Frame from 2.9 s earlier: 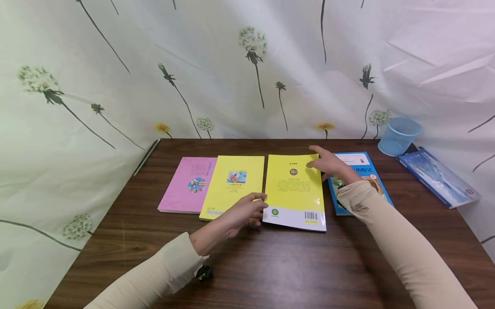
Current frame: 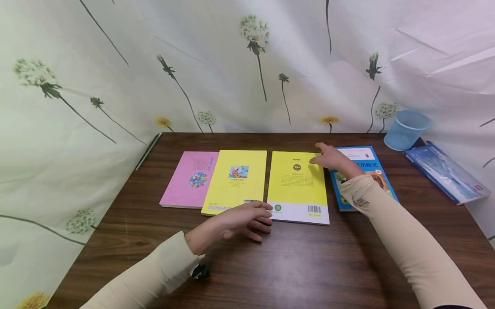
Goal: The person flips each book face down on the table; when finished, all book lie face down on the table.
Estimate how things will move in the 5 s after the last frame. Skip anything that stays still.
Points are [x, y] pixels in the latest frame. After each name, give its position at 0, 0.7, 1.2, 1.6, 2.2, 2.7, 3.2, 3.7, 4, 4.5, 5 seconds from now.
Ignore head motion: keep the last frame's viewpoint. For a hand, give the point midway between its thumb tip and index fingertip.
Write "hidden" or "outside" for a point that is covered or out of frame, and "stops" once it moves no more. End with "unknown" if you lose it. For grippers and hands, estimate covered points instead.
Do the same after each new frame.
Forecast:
left hand: [261, 211] [261, 209] [260, 209] [260, 209] [259, 208] [258, 208] [263, 209] [297, 201] [315, 200] [326, 196] [326, 198]
right hand: [303, 152] [300, 151] [300, 151] [300, 151] [299, 151] [299, 152] [299, 152] [306, 147] [347, 144] [354, 149] [355, 152]

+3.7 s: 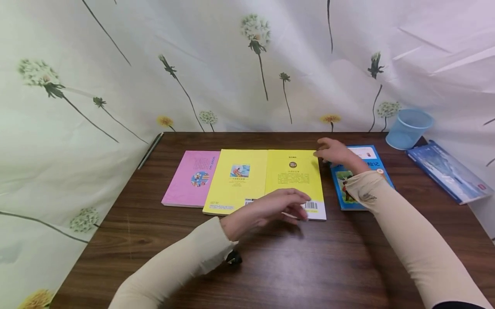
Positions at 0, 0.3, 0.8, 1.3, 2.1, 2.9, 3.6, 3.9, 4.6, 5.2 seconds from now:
left hand: [298, 200] [316, 199] [327, 195] [327, 197] [329, 197] [329, 195] [331, 194] stops
right hand: [307, 146] [349, 143] [355, 148] [357, 151] [359, 153] [358, 153] [356, 154] [353, 154] [350, 155] [321, 147]

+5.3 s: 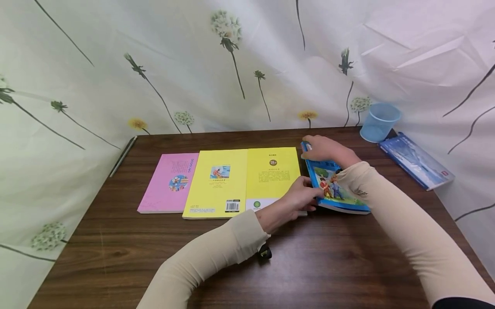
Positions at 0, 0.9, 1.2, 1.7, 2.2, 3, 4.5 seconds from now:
blue illustrated storybook: [335, 176] [337, 177] [339, 174] [339, 169] [347, 166] [339, 173] [334, 179]
right hand: [293, 147] [294, 141] [303, 133] [324, 125] [343, 120] [337, 138] [334, 149]

